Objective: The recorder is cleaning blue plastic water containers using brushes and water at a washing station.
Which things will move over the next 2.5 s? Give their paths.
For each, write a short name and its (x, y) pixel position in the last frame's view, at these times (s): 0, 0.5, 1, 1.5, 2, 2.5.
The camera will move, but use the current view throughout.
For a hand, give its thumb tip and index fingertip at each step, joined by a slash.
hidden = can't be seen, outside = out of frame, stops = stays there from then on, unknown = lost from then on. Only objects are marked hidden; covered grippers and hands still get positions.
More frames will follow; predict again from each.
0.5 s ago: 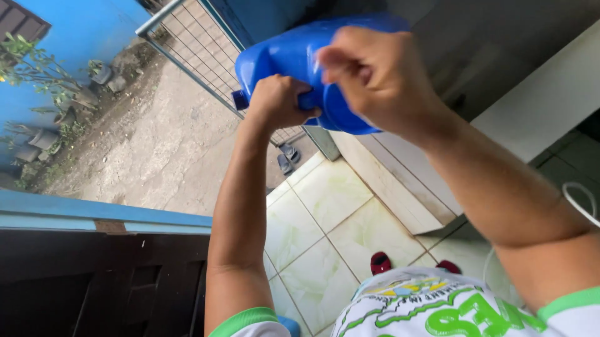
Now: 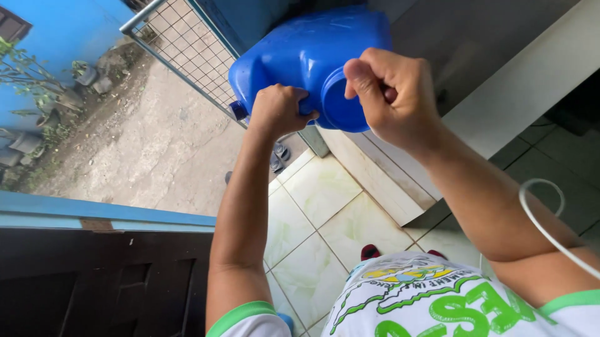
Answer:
blue plastic water container: (309, 67) (312, 46) (330, 46) (277, 51) (296, 68) (320, 64)
long brush with metal shaft and red handle: (389, 94) (370, 64) (406, 101) (346, 106) (326, 115) (343, 200)
left hand: (314, 121)/(303, 105) (318, 104)/(304, 93) (344, 70)/(305, 71) (280, 9)/(246, 5) (234, 100)/(219, 87) outside
right hand: (353, 71)/(363, 101) (390, 63)/(406, 35) (450, 133)/(445, 117) (418, 57)/(384, 103) (376, 110)/(364, 126) (389, 278)/(386, 253)

